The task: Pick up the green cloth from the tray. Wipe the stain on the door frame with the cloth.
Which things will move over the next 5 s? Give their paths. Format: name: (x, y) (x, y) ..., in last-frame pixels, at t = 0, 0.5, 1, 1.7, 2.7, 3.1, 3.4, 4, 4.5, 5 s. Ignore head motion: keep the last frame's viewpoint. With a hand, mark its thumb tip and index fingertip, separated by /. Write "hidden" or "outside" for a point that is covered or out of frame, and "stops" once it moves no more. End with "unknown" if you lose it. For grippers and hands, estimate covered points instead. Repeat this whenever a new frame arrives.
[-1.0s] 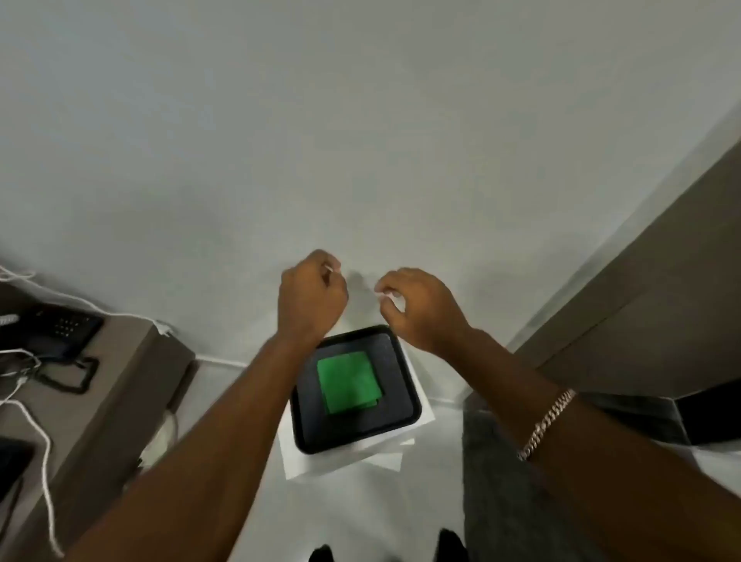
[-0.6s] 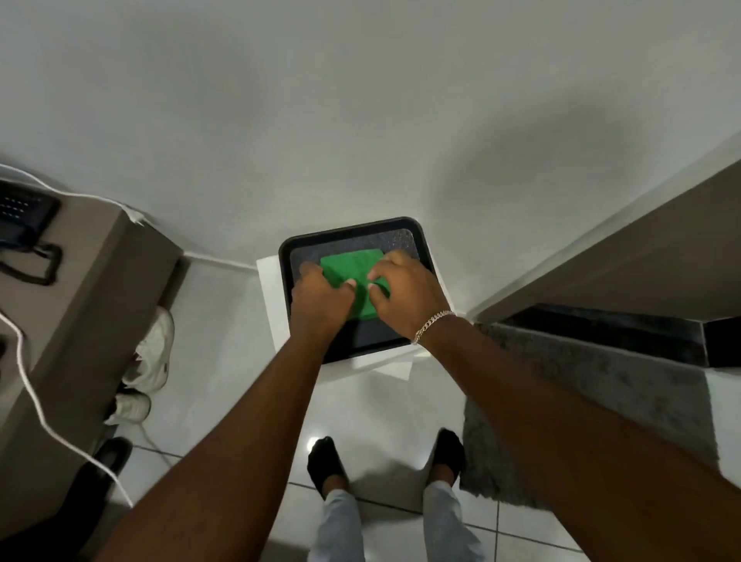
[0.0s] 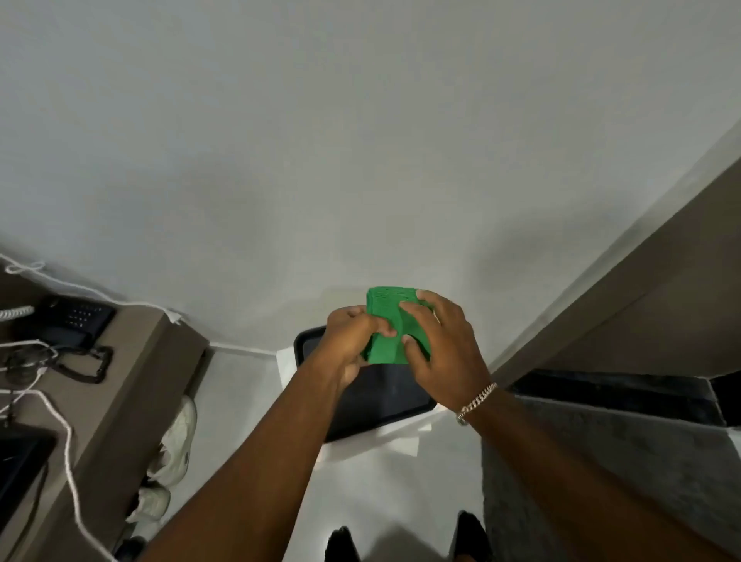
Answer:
left hand: (397, 336)/(395, 319) outside unknown
right hand: (411, 336)/(407, 306) outside unknown

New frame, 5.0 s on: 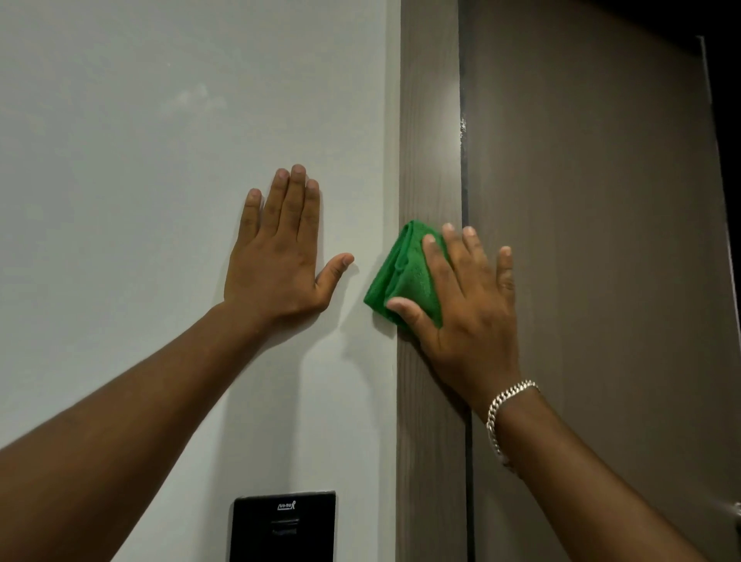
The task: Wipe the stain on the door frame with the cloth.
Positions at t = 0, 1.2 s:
folded green cloth: (416, 277) (413, 510)
left hand: (343, 252)/(305, 180) (391, 524)/(373, 463)
right hand: (402, 294)/(440, 238) outside/(414, 466)

